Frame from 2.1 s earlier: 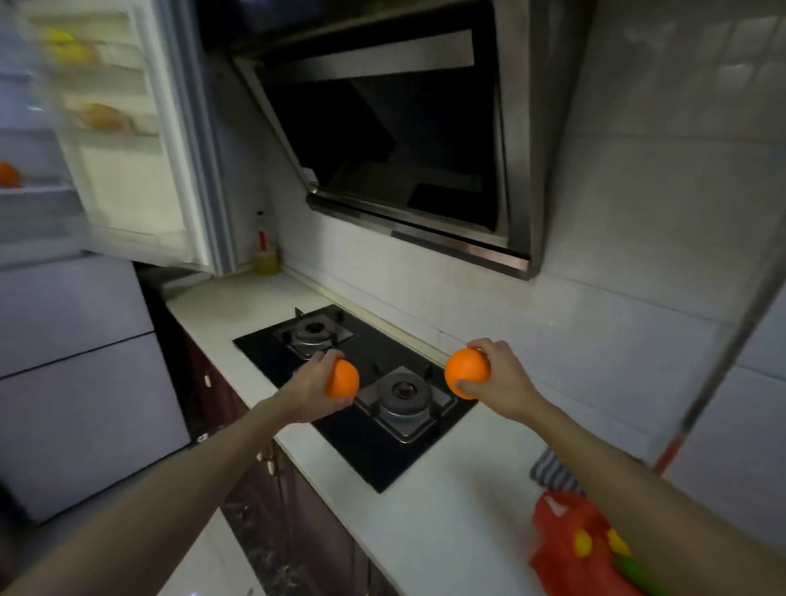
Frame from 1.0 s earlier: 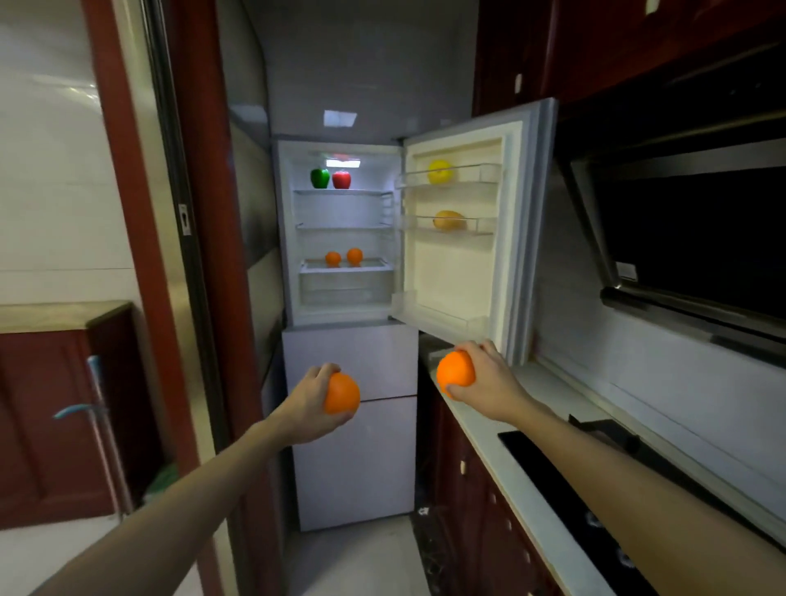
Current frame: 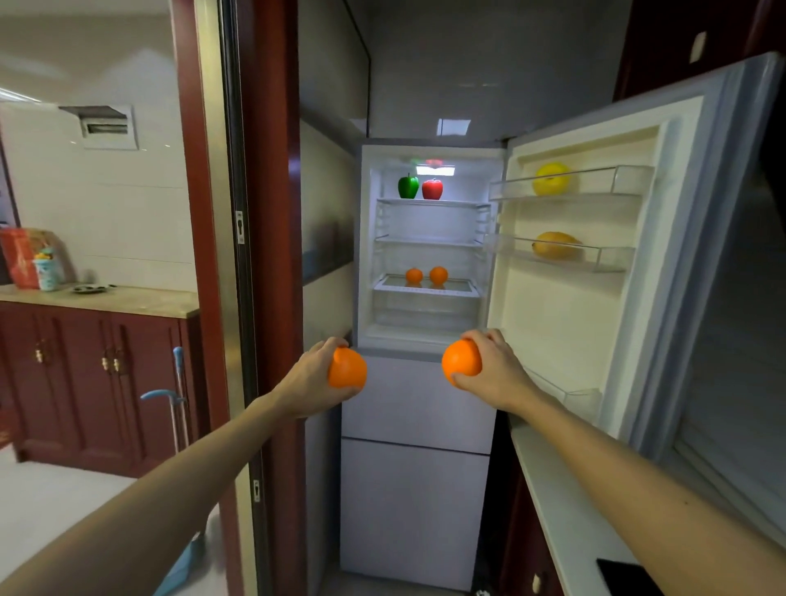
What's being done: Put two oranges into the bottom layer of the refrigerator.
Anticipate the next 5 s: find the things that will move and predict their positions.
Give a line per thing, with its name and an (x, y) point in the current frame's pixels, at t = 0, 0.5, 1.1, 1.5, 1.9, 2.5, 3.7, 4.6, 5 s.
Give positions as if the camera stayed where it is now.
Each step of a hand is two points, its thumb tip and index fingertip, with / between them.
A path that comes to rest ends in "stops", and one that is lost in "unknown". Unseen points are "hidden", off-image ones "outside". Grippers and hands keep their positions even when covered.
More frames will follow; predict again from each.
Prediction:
orange: (348, 369) (364, 339) (354, 301) (366, 295) (383, 283) (397, 282) (412, 270) stops
orange: (462, 360) (460, 337) (445, 304) (441, 294) (442, 281) (443, 281) (434, 270) (430, 273) (425, 275)
left hand: (364, 392)/(349, 342) (377, 356)/(366, 321) (365, 314)/(357, 286) (375, 307)/(369, 280) (391, 293)/(384, 270) (405, 290)/(398, 271) (419, 278)/(411, 265) (416, 277)/(407, 261) (412, 277)/(401, 262)
right hand: (449, 377)/(461, 338) (451, 351)/(460, 320) (439, 315)/(445, 290) (434, 304)/(442, 280) (435, 289)/(441, 270) (437, 288)/(442, 270) (430, 276)/(436, 263) stops

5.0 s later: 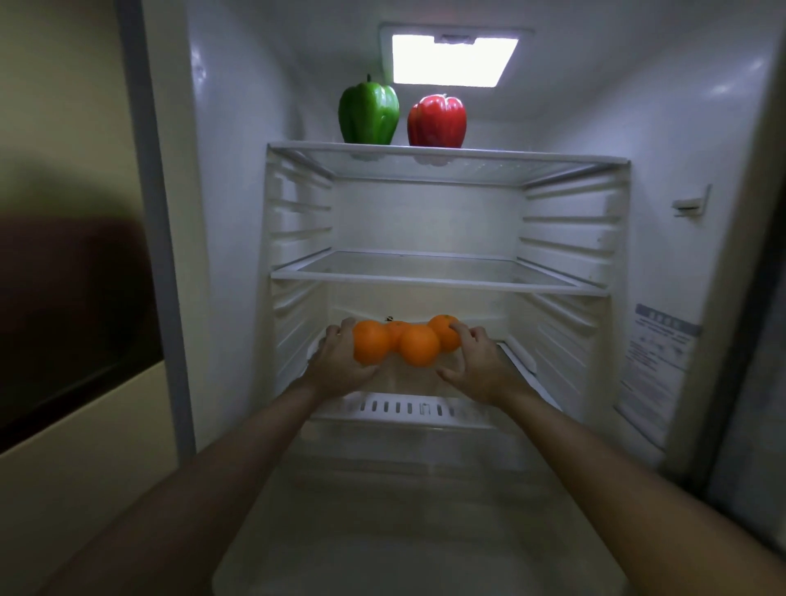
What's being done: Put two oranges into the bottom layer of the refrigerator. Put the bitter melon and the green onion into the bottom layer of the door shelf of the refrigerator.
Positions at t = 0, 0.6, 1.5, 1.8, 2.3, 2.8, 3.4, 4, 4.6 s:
orange: (370, 342) (340, 366) (340, 366) (340, 366) (340, 366) (340, 366) hidden hidden hidden
left hand: (384, 367)/(356, 319) (363, 487)/(331, 405) outside/(311, 574) outside unknown
right hand: (436, 369)/(452, 320) (450, 480)/(467, 399) outside outside unknown

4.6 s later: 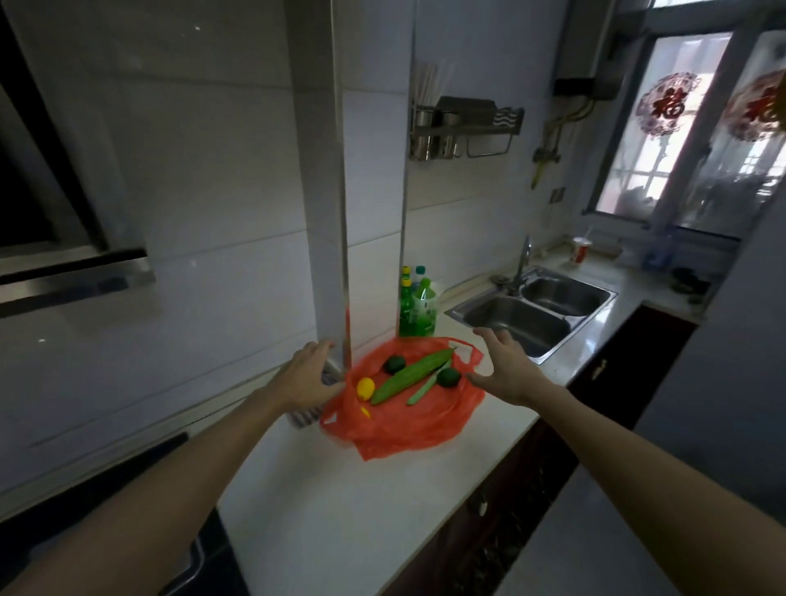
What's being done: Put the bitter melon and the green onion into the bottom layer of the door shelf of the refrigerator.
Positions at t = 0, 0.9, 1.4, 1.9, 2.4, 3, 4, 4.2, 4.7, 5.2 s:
bitter melon: (411, 375) (411, 375) (411, 375) (411, 375) (411, 375) (424, 363) (416, 341) (414, 330) (403, 339) (349, 385)
slim pale green onion: (426, 386) (426, 386) (426, 386) (426, 386) (426, 386) (423, 388) (411, 375) (411, 363) (421, 346) (367, 357)
left hand: (349, 385)/(334, 349) (421, 357)/(410, 332) (437, 363)/(420, 348) (425, 365)/(410, 348) (413, 365)/(398, 352) (410, 381)/(402, 368) (399, 357)/(398, 345) (401, 347)/(395, 334) (389, 352)/(385, 337) (345, 424)/(321, 399)
right hand: (463, 375)/(474, 329) (492, 356)/(498, 322) (495, 357)/(495, 328) (477, 363)/(472, 334) (450, 361)/(446, 339) (434, 386)/(420, 374) (424, 369)/(417, 366) (423, 351)/(414, 353) (440, 337)/(429, 335) (395, 355)/(380, 348)

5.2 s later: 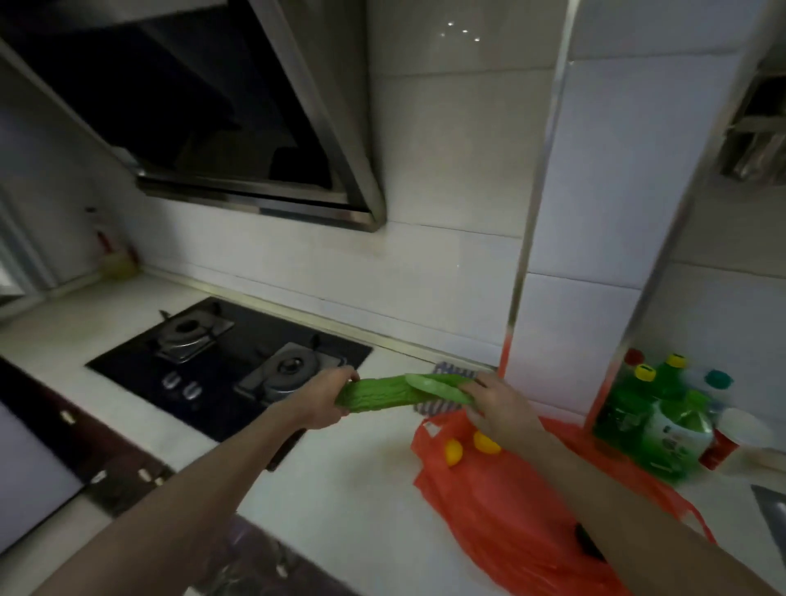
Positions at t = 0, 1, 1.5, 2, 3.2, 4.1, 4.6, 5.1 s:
bitter melon: (395, 392) outside outside outside outside outside outside outside
slim pale green onion: (442, 390) (13, 383) outside outside outside outside outside outside
left hand: (348, 409)/(358, 377) outside outside outside outside outside outside outside
right hand: (470, 415)/(463, 394) (49, 401)/(53, 380) outside outside outside outside outside outside

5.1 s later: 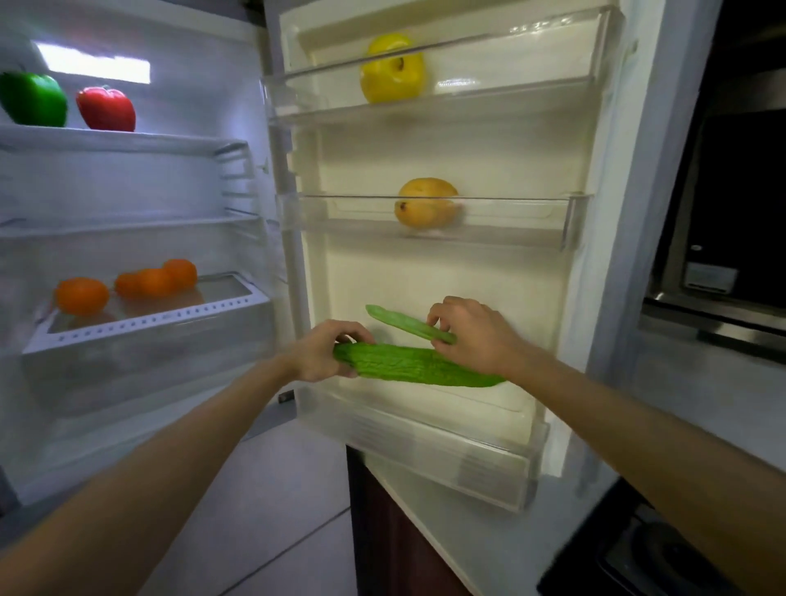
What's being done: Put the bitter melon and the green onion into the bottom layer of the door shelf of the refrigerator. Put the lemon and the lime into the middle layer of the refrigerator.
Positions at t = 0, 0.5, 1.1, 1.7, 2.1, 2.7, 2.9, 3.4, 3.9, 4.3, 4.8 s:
bitter melon: (415, 365) (395, 393) (418, 423) (389, 419) (389, 419) (389, 419) (389, 419) hidden hidden hidden hidden
slim pale green onion: (410, 324) (407, 377) (408, 399) (419, 408) (419, 408) (419, 408) (419, 408) hidden hidden hidden hidden
left hand: (354, 378)/(373, 346) (353, 390)/(374, 364) (367, 405)/(387, 386) (371, 380)/(383, 359) (397, 383)/(408, 358) (647, 525)/(660, 459) outside unknown
right hand: (433, 336)/(429, 323) (428, 389)/(426, 377) (434, 416)/(434, 404) (442, 404)/(449, 393) (477, 412)/(490, 389) outside outside unknown

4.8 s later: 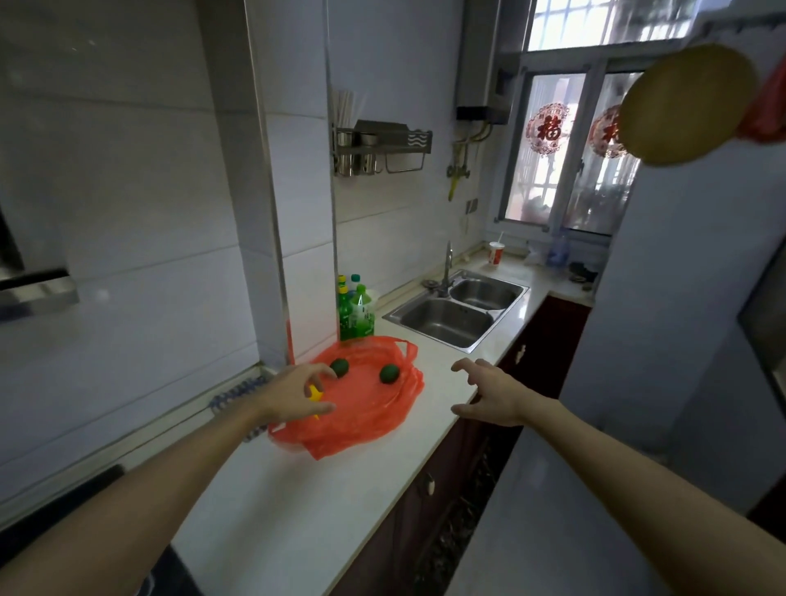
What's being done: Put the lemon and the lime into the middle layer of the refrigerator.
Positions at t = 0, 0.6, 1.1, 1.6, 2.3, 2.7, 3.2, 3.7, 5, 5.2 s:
yellow lemon: (316, 393) (316, 393) (316, 393) (316, 393) (316, 393) (316, 399) (318, 387) (308, 377) outside hidden
dark green lime: (389, 374) (389, 374) (389, 374) (389, 374) (387, 373) (386, 381) (376, 360) (368, 336) outside outside
left hand: (337, 407)/(339, 375) (350, 375)/(344, 350) (352, 377)/(342, 358) (334, 374)/(329, 365) (325, 387)/(321, 383) (323, 392)/(320, 388) (329, 381)/(321, 373) (331, 370)/(314, 359) outside unknown
right hand: (450, 407)/(451, 367) (444, 360)/(439, 333) (438, 363)/(435, 340) (412, 356)/(407, 339) (384, 369)/(379, 356) (385, 376)/(376, 369) (378, 360)/(370, 356) (373, 340)/(364, 333) outside outside

